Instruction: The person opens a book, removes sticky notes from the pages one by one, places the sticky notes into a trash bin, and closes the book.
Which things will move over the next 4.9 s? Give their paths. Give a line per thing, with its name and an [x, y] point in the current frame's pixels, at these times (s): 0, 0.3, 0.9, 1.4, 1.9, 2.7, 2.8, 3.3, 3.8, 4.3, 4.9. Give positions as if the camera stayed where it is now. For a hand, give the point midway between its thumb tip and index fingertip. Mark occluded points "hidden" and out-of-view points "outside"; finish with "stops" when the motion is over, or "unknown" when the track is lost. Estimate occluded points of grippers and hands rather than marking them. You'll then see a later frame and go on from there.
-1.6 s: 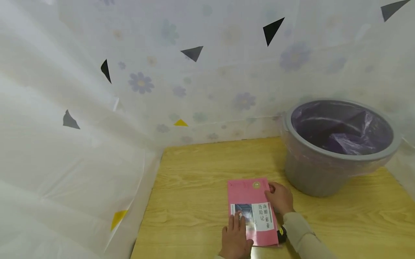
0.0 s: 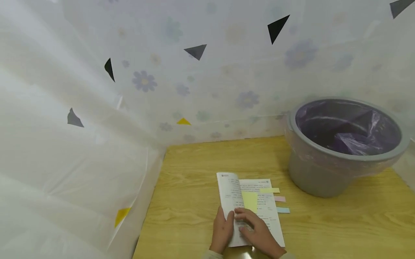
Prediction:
pink paperback book: [248, 211] [246, 213] [236, 212] stops
narrow yellow sticky tab: [270, 190] [270, 190] [270, 190] [270, 190] [268, 190] [269, 190] [269, 189] [269, 189] [271, 189] [270, 186] [260, 180]
right hand: [238, 223] [239, 228] [253, 237] [270, 202] [276, 188] [279, 188] [279, 189] [280, 188] [281, 188] [281, 186] [272, 181]

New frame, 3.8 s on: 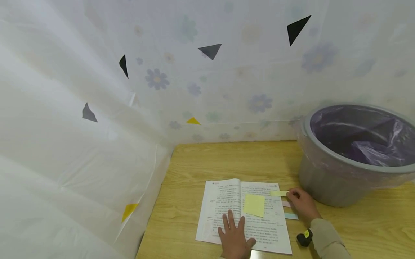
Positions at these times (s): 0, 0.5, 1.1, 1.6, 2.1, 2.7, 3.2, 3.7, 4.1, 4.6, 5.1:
narrow yellow sticky tab: [279, 194] [279, 190] [270, 185] [299, 172] [343, 141] [344, 148] [343, 148] [342, 149] [344, 151] hidden hidden
right hand: [290, 194] [289, 191] [282, 186] [310, 175] [364, 145] [366, 148] [366, 148] [366, 149] [366, 149] [351, 155] [283, 191]

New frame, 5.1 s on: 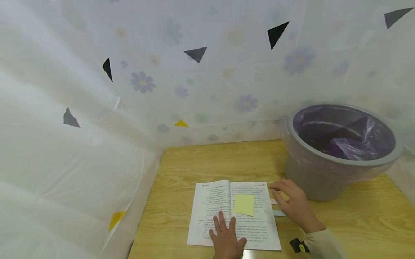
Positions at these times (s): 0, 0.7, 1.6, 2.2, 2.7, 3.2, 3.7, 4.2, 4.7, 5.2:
right hand: [272, 189] [253, 211] [254, 200] [254, 204] stops

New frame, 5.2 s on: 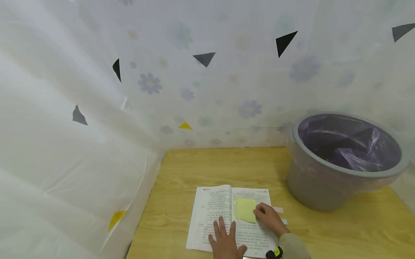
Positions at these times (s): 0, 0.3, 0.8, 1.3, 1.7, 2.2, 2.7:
square yellow sticky note: [246, 210] [247, 210] [254, 198] [344, 145] [338, 144] hidden hidden
right hand: [257, 211] [257, 211] [264, 203] [352, 159] [354, 151] [333, 177] [276, 215]

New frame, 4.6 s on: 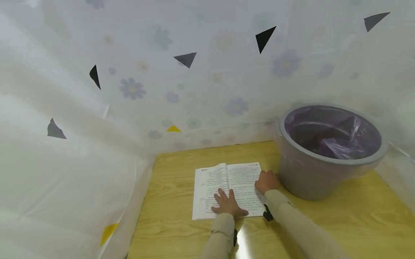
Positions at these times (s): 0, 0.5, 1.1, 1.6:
left hand: [241, 201] [241, 201] [243, 204] [237, 190]
right hand: [263, 180] [263, 180] [264, 175] [240, 184]

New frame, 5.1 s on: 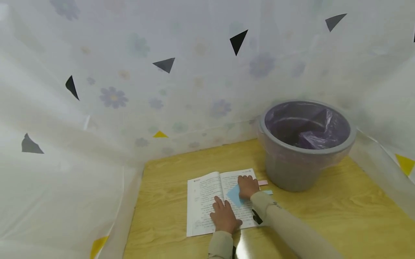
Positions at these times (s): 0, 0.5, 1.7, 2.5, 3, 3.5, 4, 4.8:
square blue sticky note: [237, 194] [237, 194] [237, 194] [237, 194] [236, 194] [236, 193] [236, 183] [252, 156]
right hand: [242, 189] [242, 186] [243, 188] [243, 189] [243, 189] [244, 188] [242, 180] [266, 154]

